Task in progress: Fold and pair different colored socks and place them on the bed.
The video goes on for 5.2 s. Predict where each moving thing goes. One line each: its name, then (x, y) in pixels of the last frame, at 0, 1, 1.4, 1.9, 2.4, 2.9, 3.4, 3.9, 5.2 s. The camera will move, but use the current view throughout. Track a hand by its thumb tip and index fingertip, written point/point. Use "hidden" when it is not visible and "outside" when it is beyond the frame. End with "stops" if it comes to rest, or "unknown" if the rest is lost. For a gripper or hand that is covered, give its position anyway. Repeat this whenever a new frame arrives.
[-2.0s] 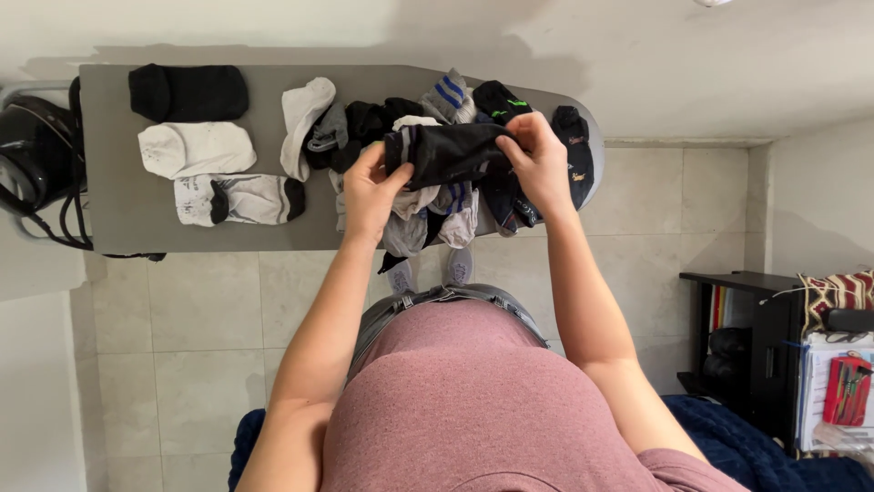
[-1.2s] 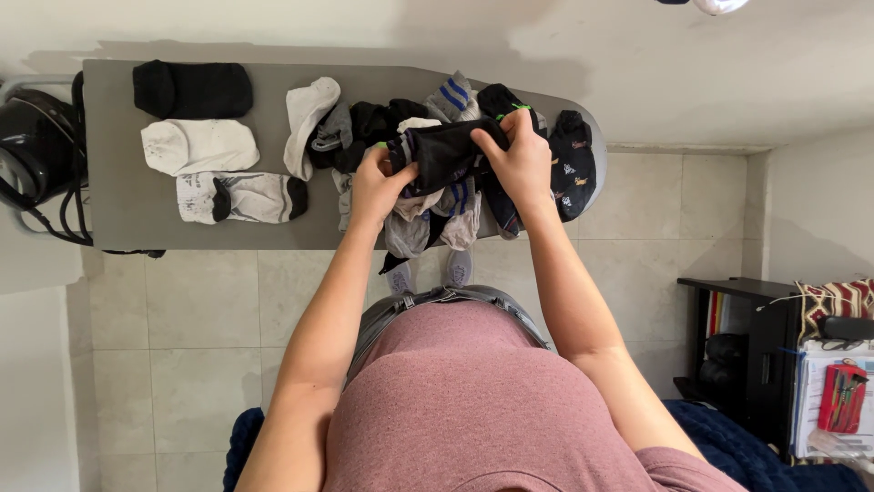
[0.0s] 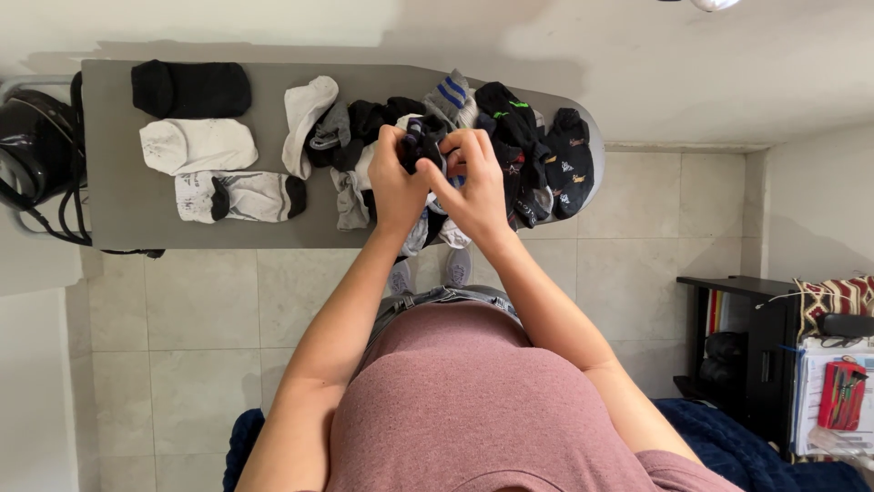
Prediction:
black sock pair: (423, 145) (461, 162) (478, 169) (568, 233) (549, 331) (621, 357) (606, 422) (576, 426) hidden
left hand: (434, 153)/(411, 145) (454, 180)/(454, 166) (470, 182)/(473, 183) (552, 237)/(550, 243) (569, 287)/(567, 299) (626, 362)/(627, 347) (613, 425)/(609, 406) (586, 439)/(589, 416) (593, 413)/(600, 404)
right hand: (426, 163)/(447, 145) (456, 176)/(477, 152) (479, 195)/(500, 162) (581, 253)/(597, 234) (580, 338)/(565, 324) (639, 371)/(627, 357) (627, 431)/(618, 424) (588, 438)/(575, 433) (592, 425)/(608, 421)

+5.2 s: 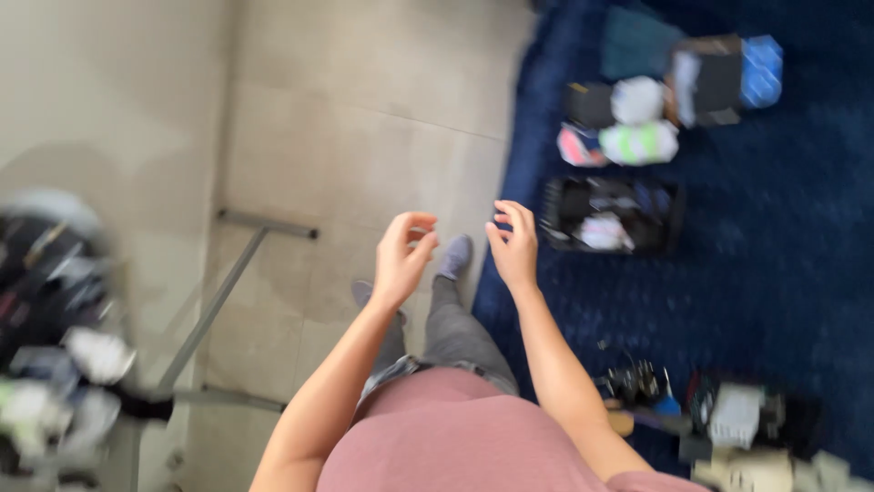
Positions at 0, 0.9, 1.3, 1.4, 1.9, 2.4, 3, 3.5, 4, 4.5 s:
white socks with neon green marks: (34, 410) (34, 410) (34, 410) (34, 410) outside outside outside outside outside outside
left hand: (432, 238)/(431, 221) (48, 447)/(34, 444) outside outside outside outside outside outside outside outside
right hand: (491, 225)/(498, 203) (31, 462)/(11, 463) outside outside outside outside outside outside outside outside

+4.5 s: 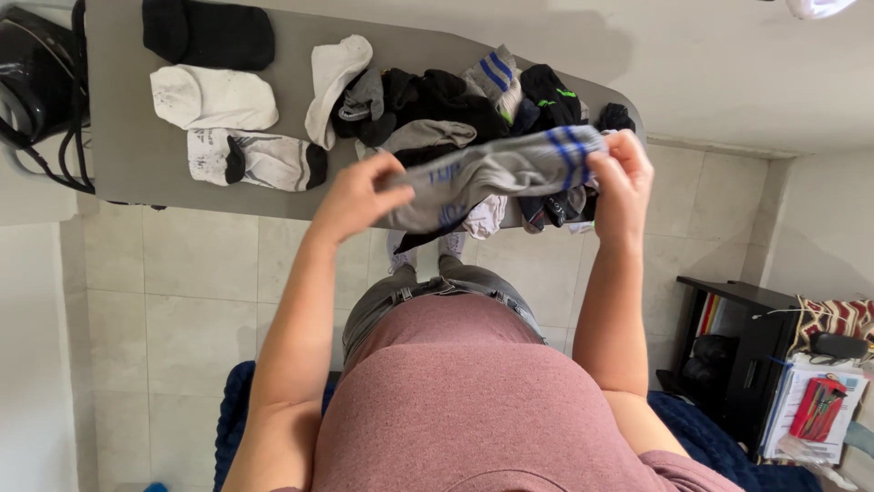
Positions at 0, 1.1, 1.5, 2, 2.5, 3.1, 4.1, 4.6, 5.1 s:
gray sock with blue stripes: (489, 174) (477, 184) (474, 201) (474, 201) (474, 201) (474, 201) (465, 189) (480, 183) (483, 185)
gray sock with blue stripes: (494, 75) (494, 75) (495, 74) (512, 69) (540, 86) (480, 165) (467, 175) (484, 178) (485, 180)
left hand: (407, 192)/(402, 185) (402, 141)/(387, 157) (422, 167)/(417, 148) (470, 145)/(441, 84) (489, 165)/(485, 109) (377, 167)/(393, 159) (399, 177)/(386, 166) (413, 174)/(396, 167) (450, 183)/(445, 164)
right hand: (593, 154)/(596, 155) (564, 151)/(575, 156) (494, 91)/(511, 95) (556, 65)/(559, 75) (615, 77)/(626, 80) (592, 180)/(578, 176) (543, 180)/(553, 159) (411, 210)/(421, 171) (469, 190)/(456, 162)

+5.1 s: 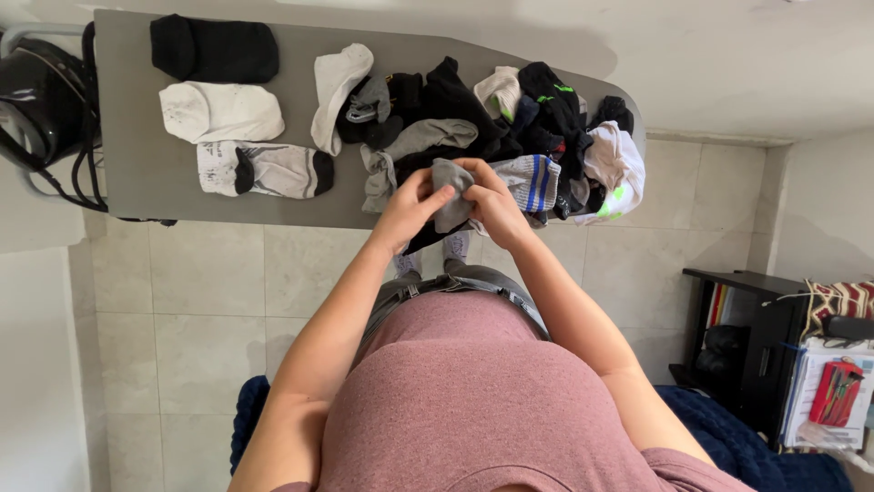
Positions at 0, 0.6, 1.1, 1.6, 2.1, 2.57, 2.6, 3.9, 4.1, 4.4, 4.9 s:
gray sock with blue stripes: (481, 189) (506, 181) (522, 190) (522, 177) (508, 167) (496, 163) (496, 163) (465, 173) (465, 169) (444, 168) (439, 207)
gray sock with blue stripes: (483, 183) (504, 177) (517, 188) (515, 175) (502, 165) (490, 158) (489, 158) (464, 169) (465, 165) (444, 164) (441, 202)
left hand: (448, 188)/(443, 169) (453, 178)/(458, 190) (509, 187)/(503, 171) (507, 166)/(507, 151) (490, 161)/(485, 133) (485, 153)/(475, 122) (483, 151)/(475, 121) (440, 158)/(453, 151) (442, 157)/(454, 140) (431, 145)/(448, 132) (423, 156)/(446, 164)
right hand: (467, 194)/(454, 167) (466, 205)/(487, 180) (531, 196)/(525, 175) (552, 170)/(564, 150) (536, 164)/(535, 148) (501, 179)/(514, 153) (500, 178)/(515, 152) (471, 202)/(483, 135) (483, 196)/(473, 138) (463, 196)/(461, 135) (469, 216)/(466, 152)

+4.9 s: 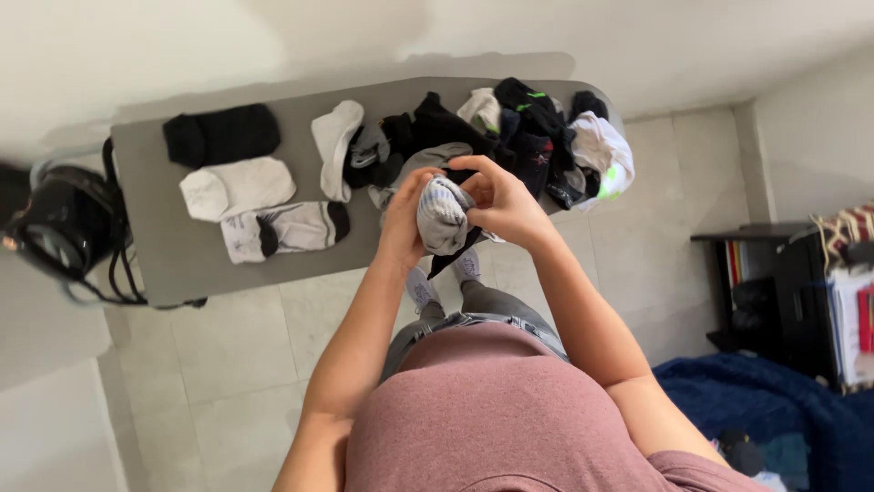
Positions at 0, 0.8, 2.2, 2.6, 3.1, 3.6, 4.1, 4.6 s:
gray sock with blue stripes: (442, 215) (808, 401) outside (866, 475) (744, 447) outside stops
gray sock with blue stripes: (442, 212) (805, 396) outside (865, 474) (744, 446) outside stops
left hand: (417, 175)/(439, 178) (641, 274)/(650, 273) (811, 412)/(809, 389) (773, 433)/(761, 411) (729, 418)/(732, 408) (735, 408)/(733, 401) (799, 404)/(792, 397) (722, 393)/(719, 383)
right hand: (470, 217)/(454, 162) (672, 318)/(656, 312) (794, 404)/(787, 401) (752, 434)/(749, 428) (689, 431)/(686, 431) (685, 432)/(691, 438) (768, 418)/(769, 407) (739, 419)/(733, 408)

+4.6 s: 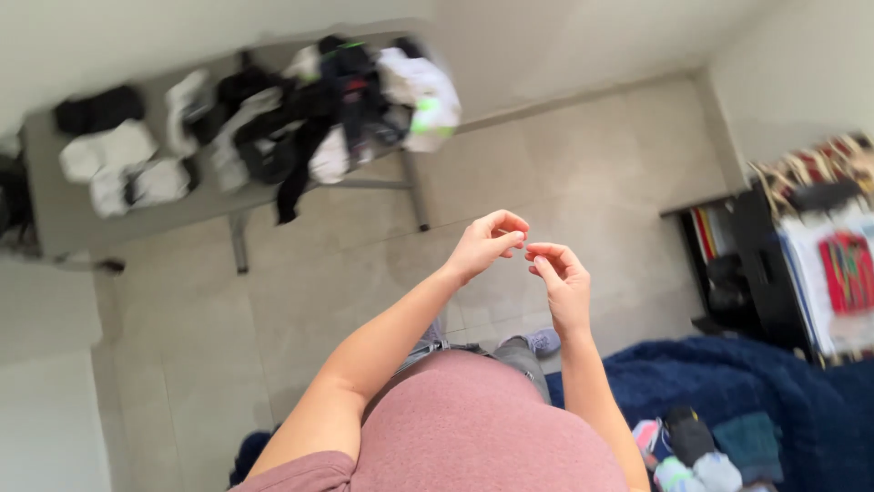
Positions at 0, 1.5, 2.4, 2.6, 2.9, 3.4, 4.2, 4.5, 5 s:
plain gray ankle sock: hidden (125, 92) (140, 63) (128, 69) (126, 61) (124, 64) (107, 34) (125, 68) (162, 44)
left hand: (519, 235)/(523, 230) (114, 132)/(103, 123) (117, 76)/(107, 67) (111, 60)/(101, 44) (111, 55)/(108, 51) (98, 36)/(110, 38) (64, 32)/(90, 40) (95, 37)/(108, 43) (140, 80)/(150, 82)
right hand: (538, 258)/(533, 249) (134, 70)/(127, 60) (153, 20)/(151, 27) (139, 40)/(133, 40) (141, 39)/(132, 22) (101, 33)/(94, 16) (98, 12)/outside (101, 28)/(113, 23) outside

